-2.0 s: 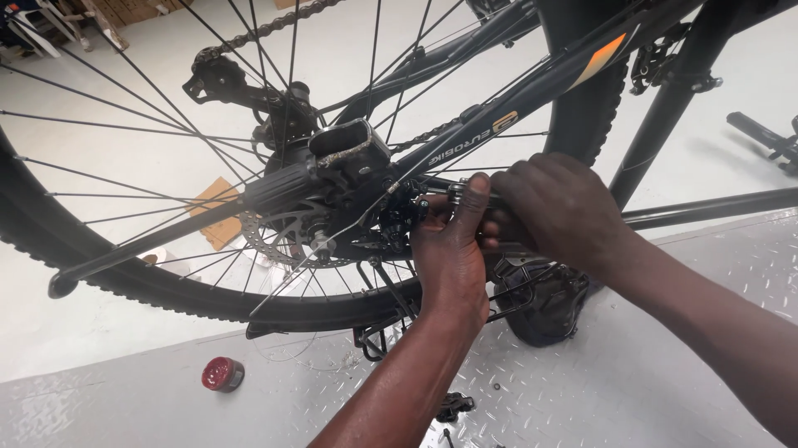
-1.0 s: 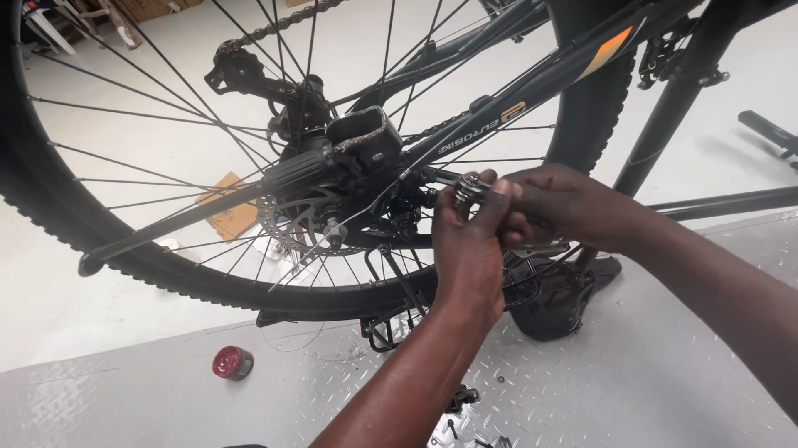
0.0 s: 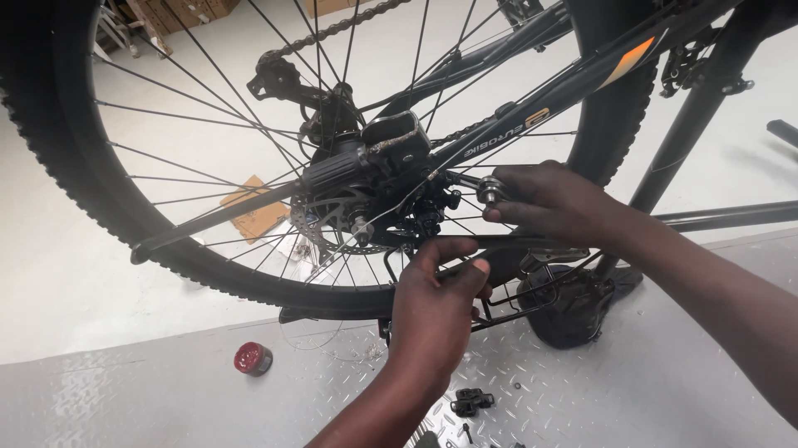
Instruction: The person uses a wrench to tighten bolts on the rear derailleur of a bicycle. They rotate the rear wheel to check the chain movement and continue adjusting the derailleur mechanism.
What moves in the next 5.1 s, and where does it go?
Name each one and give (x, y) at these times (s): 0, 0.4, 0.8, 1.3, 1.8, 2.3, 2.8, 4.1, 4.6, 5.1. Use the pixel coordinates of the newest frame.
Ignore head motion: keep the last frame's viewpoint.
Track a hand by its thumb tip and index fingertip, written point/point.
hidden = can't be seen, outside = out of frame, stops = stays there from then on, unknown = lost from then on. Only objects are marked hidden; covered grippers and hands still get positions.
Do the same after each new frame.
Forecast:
metal hex wrench multi-tool: (490, 190) (497, 186) (504, 188) (549, 177) (531, 193) (500, 188) (489, 188) (484, 185) stops
left hand: (483, 262)/(477, 248) (401, 300)/(409, 301) (208, 121)/(172, 27) (180, 198)/(222, 235) (162, 174)/(182, 195) (273, 183)/(274, 191) (303, 172)/(291, 187) (407, 189)/(434, 116) (424, 191)/(423, 131) (398, 182)/(428, 126)
right hand: (489, 213)/(518, 208) (492, 209)/(512, 196) (503, 211)/(525, 197) (546, 206)/(593, 192) (532, 219)/(566, 207) (502, 213)/(518, 201) (489, 210)/(481, 185) (470, 211)/(481, 190) (474, 200)/(485, 180) (467, 207)/(479, 184)

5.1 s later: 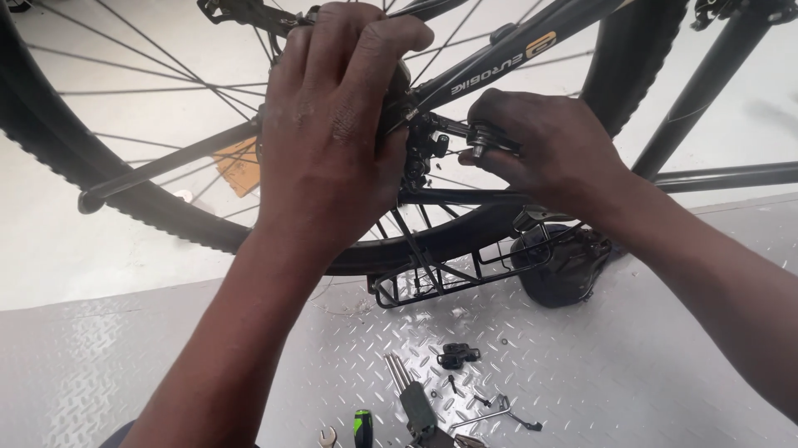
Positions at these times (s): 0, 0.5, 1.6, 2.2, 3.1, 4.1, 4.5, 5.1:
bicycle rear wheel: (324, 87) (324, 87) (324, 87) (324, 87) (321, 88) (312, 93) (302, 96) (302, 96)
left hand: (380, 122)/(416, 46) (363, 101)/(350, 20) (350, 130)/(344, 55) (347, 135)/(339, 62) (124, 113)/(76, 5) (144, 124)/(155, 134) (145, 122)/(158, 124) (139, 109)/(133, 89)
right hand: (465, 157)/(480, 131) (462, 165)/(470, 130) (466, 139)/(478, 146) (474, 164)/(473, 123) (466, 160)/(452, 150) (477, 131)/(487, 163) (469, 155)/(458, 117) (472, 153)/(476, 132)

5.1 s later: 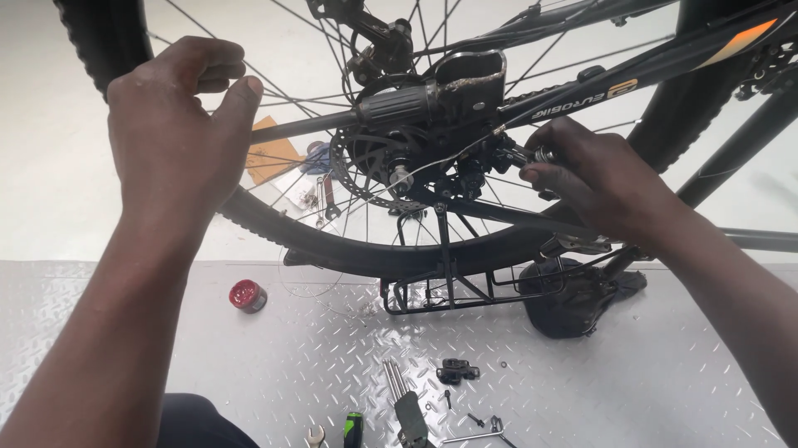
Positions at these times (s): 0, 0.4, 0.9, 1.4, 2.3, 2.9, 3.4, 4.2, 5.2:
metal hex wrench multi-tool: (539, 157) (528, 159) (524, 156) (538, 156) (517, 158) (528, 167) (525, 160) (537, 169) (554, 166)
left hand: (248, 82)/(244, 64) (257, 90)/(257, 73) (266, 95)/(262, 70) (264, 96)/(228, 35) (258, 83)/outside (270, 82)/(243, 13) (296, 91)/(251, 19) (376, 161)/(385, 53) (503, 205)/(546, 199)
right hand: (529, 174)/(534, 156) (528, 163)/(535, 188) (517, 158)/(534, 187) (515, 172)/(516, 155) (550, 179)/(520, 131) (542, 190)/(516, 142) (531, 174)/(525, 142) (528, 180)/(520, 139) (534, 177)/(525, 167)

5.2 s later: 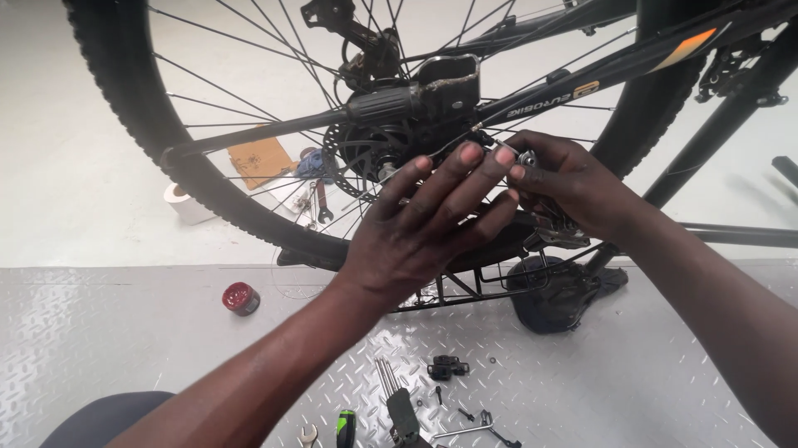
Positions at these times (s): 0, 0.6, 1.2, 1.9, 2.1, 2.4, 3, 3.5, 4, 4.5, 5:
metal hex wrench multi-tool: (526, 162) (549, 168) (677, 92) (497, 191) (495, 181) (530, 157) (599, 110) (608, 117) (617, 125) (523, 294) (533, 209)
left hand: (479, 196)/(514, 188) (459, 133)/(529, 120) (452, 134)/(511, 123) (460, 270)/(467, 242) (450, 263)/(453, 238) (485, 217)/(517, 194) (432, 170)/(538, 136) (455, 154)/(503, 146) (460, 153)/(502, 147) (490, 166)/(489, 165) (501, 165)/(493, 165)
right hand: (509, 172)/(500, 163) (528, 179)/(515, 173) (625, 77)/(677, 65) (438, 207)/(525, 113) (442, 190)/(526, 109) (515, 167)/(525, 122) (567, 100)/(626, 24) (572, 92)/(606, 62) (569, 108)/(636, 50) (541, 308)/(527, 298) (529, 231)/(520, 210)

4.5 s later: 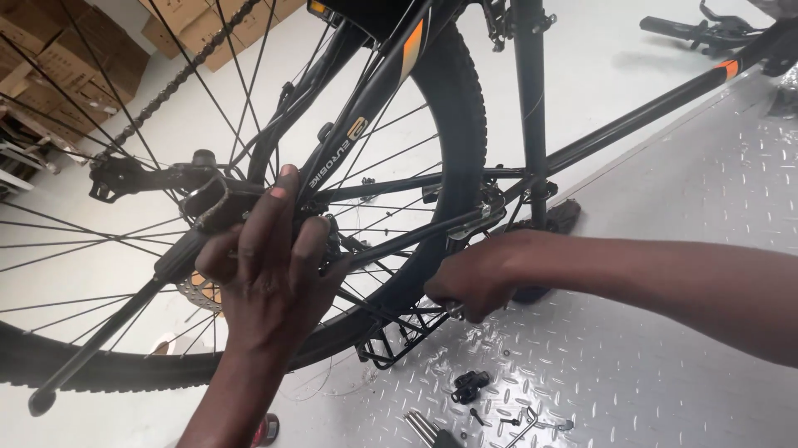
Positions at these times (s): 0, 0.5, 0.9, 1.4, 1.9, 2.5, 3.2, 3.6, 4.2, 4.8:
metal hex wrench multi-tool: (454, 307) (401, 238) (415, 191) (336, 199) (345, 208) (359, 206) (366, 213) (359, 213) stops
left hand: (329, 231)/(315, 240) (338, 224)/(319, 238) (368, 237)/(316, 242) (322, 229)/(313, 243) (317, 235)/(309, 241) (318, 239)/(312, 240) (326, 246)/(307, 244) (327, 237)/(305, 243) (337, 234)/(301, 250) (339, 240)/(299, 251)
right hand: (474, 312)/(461, 308) (409, 259)/(389, 246) (387, 212)/(401, 198) (342, 202)/(357, 211) (343, 220)/(344, 209) (354, 222)/(344, 196) (369, 223)/(355, 208) (366, 217)/(348, 203) (359, 219)/(346, 205) (363, 217)/(358, 195)

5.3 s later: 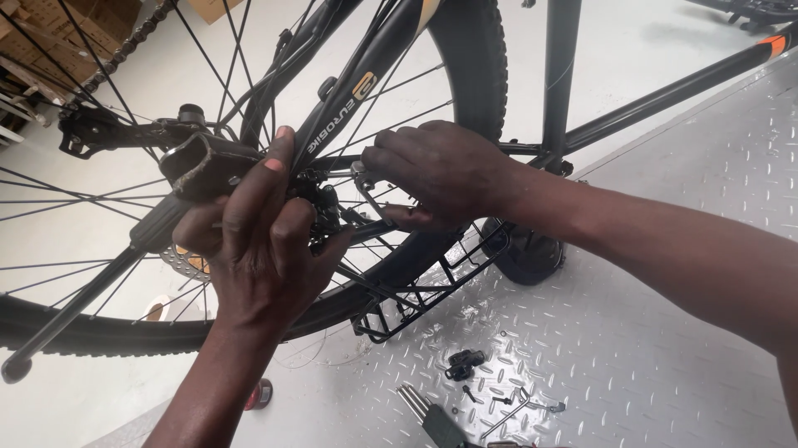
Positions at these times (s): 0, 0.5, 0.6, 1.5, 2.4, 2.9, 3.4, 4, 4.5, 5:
metal hex wrench multi-tool: (364, 184) (360, 173) (361, 173) (367, 176) (364, 174) (364, 167) (338, 173) (364, 179) (380, 190) (391, 231)
left hand: (354, 207)/(303, 220) (339, 207)/(299, 222) (339, 206)/(300, 218) (335, 207)/(300, 223) (335, 208)/(300, 223) (340, 208)/(303, 223) (331, 203)/(301, 223) (335, 199)/(305, 217) (343, 212)/(302, 222) (316, 212)/(317, 221)
right hand: (378, 209)/(368, 169) (366, 174)/(353, 137) (376, 160)/(352, 130) (370, 188)/(382, 169) (377, 172)/(362, 154) (369, 181)/(372, 182) (332, 184)/(354, 164) (345, 209)/(366, 185) (395, 204)/(378, 165) (400, 239)/(379, 218)

